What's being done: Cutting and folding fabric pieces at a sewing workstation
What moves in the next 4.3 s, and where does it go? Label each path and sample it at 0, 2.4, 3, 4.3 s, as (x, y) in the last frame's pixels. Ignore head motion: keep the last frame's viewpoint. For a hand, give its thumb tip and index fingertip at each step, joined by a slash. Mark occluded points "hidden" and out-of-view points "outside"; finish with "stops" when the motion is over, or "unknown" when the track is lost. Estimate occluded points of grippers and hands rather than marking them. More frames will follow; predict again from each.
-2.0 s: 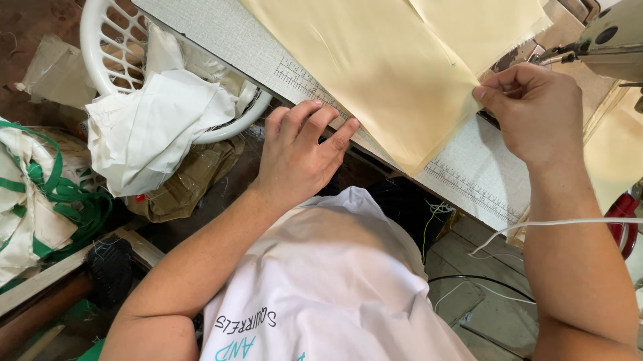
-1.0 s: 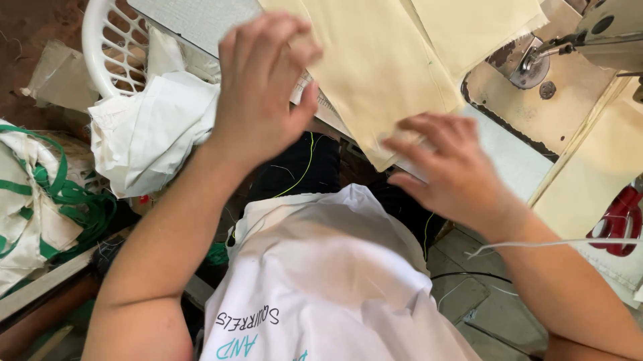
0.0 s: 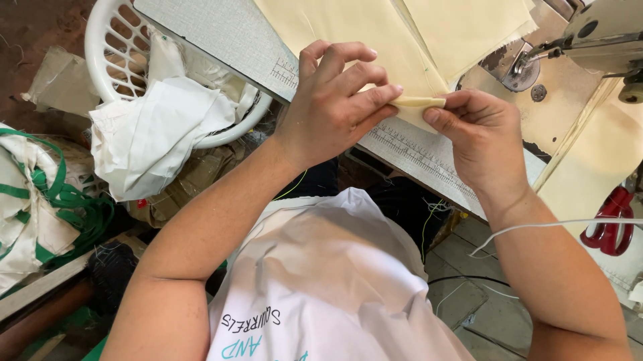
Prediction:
layered pale yellow fabric panels: (354, 35) (351, 60) (353, 59) (355, 47)
single pale yellow fabric rectangle: (593, 160) (593, 160) (594, 168) (610, 171)
left hand: (400, 105)/(397, 89) (305, 27)/outside (377, 65)/(362, 30) (384, 79)/(383, 56)
right hand: (426, 114)/(437, 104) (503, 146)/(509, 137) (599, 181)/(607, 204) (619, 185)/(629, 199)

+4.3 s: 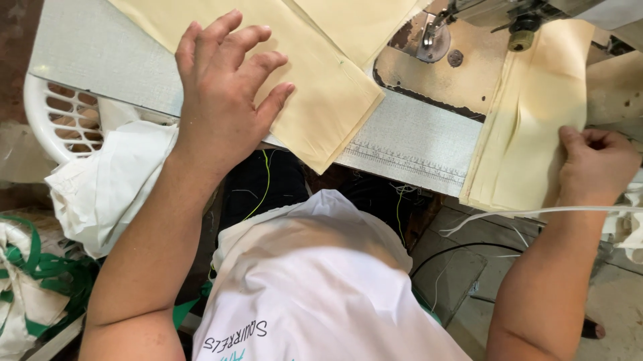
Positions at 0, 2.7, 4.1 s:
layered pale yellow fabric panels: (281, 65) (281, 65) (303, 68)
single pale yellow fabric rectangle: (548, 115) (219, 56) (281, 78)
right hand: (566, 126)/(578, 137) (333, 107)/(339, 87) (608, 159)/(606, 154)

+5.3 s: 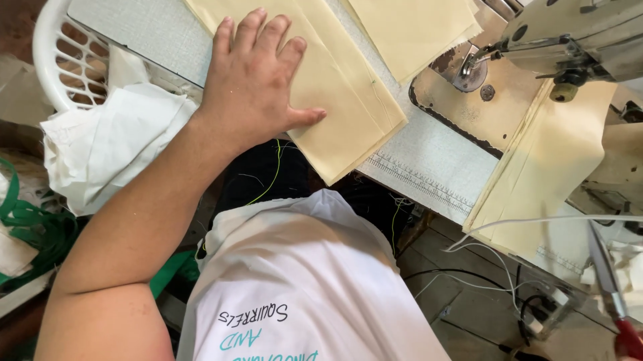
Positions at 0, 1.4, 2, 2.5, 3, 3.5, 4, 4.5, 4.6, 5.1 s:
red-handled scissors: (613, 296) (435, 182) (434, 176) (416, 173) (417, 174) (401, 148) (383, 133) (371, 112) (366, 106) (350, 84)
layered pale yellow fabric panels: (311, 60) (308, 50) (306, 39) (310, 48) (311, 50) (306, 41) (294, 36) (290, 33) (290, 33) (285, 30)
single pale yellow fabric rectangle: (291, 70) (283, 64) (284, 59) (285, 62) (287, 63) (282, 58) (279, 51) (275, 47) (272, 45) (267, 38)
left hand: (324, 113)/(297, 41) (323, 126)/(298, 43) stops
right hand: (599, 348)/(597, 341) (457, 227)/(464, 227) (453, 213)/(467, 219) (422, 213)/(447, 217) (424, 214)/(448, 220) (422, 196)/(441, 206) (407, 186)/(430, 194) (390, 168)/(409, 176) (391, 164)/(411, 172) (373, 142)/(371, 142)

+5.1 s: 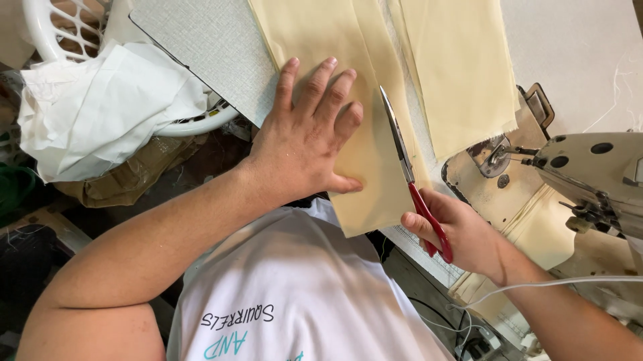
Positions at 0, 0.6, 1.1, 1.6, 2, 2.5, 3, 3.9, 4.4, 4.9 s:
red-handled scissors: (411, 183) (411, 173) (406, 163) (397, 135) (386, 105) (377, 76) (366, 49) (404, 35) (481, 349) (530, 283)
layered pale yellow fabric panels: (347, 85) (344, 79) (342, 71) (334, 60) (337, 52) (336, 48) (333, 44) (320, 65) (329, 113) (350, 123)
single pale yellow fabric rectangle: (332, 95) (329, 89) (327, 87) (325, 76) (322, 68) (322, 64) (319, 61) (310, 76) (327, 118) (350, 123)
narrow pale yellow fabric strip: hidden hidden hidden (378, 49) (378, 49) (378, 49) (378, 49) (384, 74) (400, 306) hidden
left hand: (361, 187)/(353, 103) (362, 157)/(359, 78) (359, 158)/(346, 64) (358, 156)/(340, 59) (360, 152)/(339, 59) (357, 156)/(342, 56) (356, 153)/(338, 55) (357, 150)/(337, 53) (374, 166)/(339, 69) (309, 49)/(270, 5)
right hand: (402, 217)/(394, 208) (406, 207)/(418, 213) (398, 196)/(396, 198) (387, 169)/(401, 180) (377, 137)/(397, 158) (367, 109)/(388, 134) (354, 78)/(379, 111) (375, 89)/(406, 86) outside (506, 306)/(519, 307)

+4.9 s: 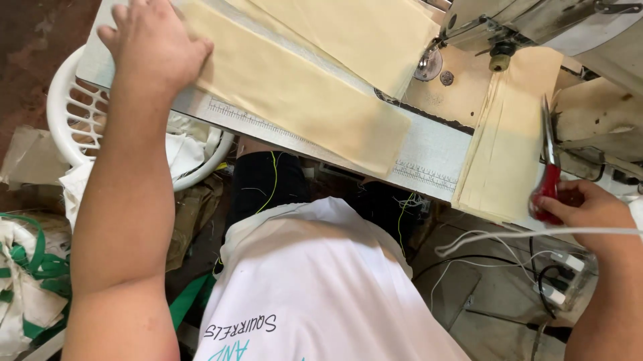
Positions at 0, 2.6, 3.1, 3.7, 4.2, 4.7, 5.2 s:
red-handled scissors: (551, 165) (498, 45) stops
layered pale yellow fabric panels: (286, 90) outside outside (261, 32) (258, 92) (265, 61) (265, 83)
single pale yellow fabric rectangle: (286, 90) hidden hidden hidden hidden (383, 123) (443, 138)
right hand: (536, 199)/(555, 196) outside outside (339, 76)/(336, 83) (358, 99)/(381, 107) (382, 78)/(383, 63) (474, 119)/(491, 105)

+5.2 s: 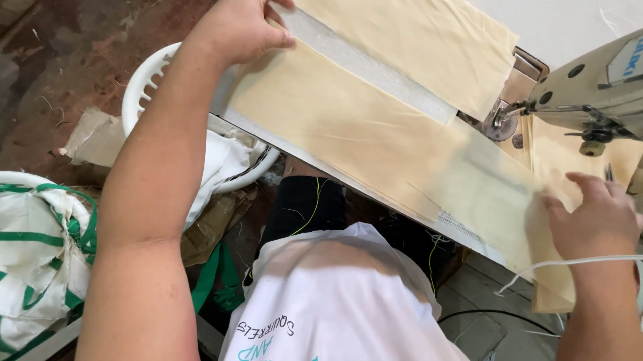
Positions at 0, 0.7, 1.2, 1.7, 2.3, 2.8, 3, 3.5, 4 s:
layered pale yellow fabric panels: (342, 125) (352, 122) (362, 119) (359, 119) (360, 112) (358, 114) (358, 116) (344, 113) (344, 113)
single pale yellow fabric rectangle: (507, 206) (542, 206) (553, 200) (553, 200) (553, 200) (553, 200) (553, 200) (528, 209) (536, 209)
left hand: (292, 43)/(280, 31) (299, 66)/(289, 69) (297, 63)/(283, 65) (295, 68)/(289, 74) (279, 49)/(270, 50) (271, 55)/(267, 60) (273, 53)/(268, 50) (425, 121)/(431, 121) (501, 172)/(493, 120)
right hand: (544, 192)/(563, 180) (503, 183)/(507, 169) (444, 183)/(443, 171) (441, 181)/(439, 174) (431, 182)/(429, 179) (432, 182)/(430, 185) (431, 184)/(430, 185) (528, 185)/(533, 179) (549, 189)/(549, 188)

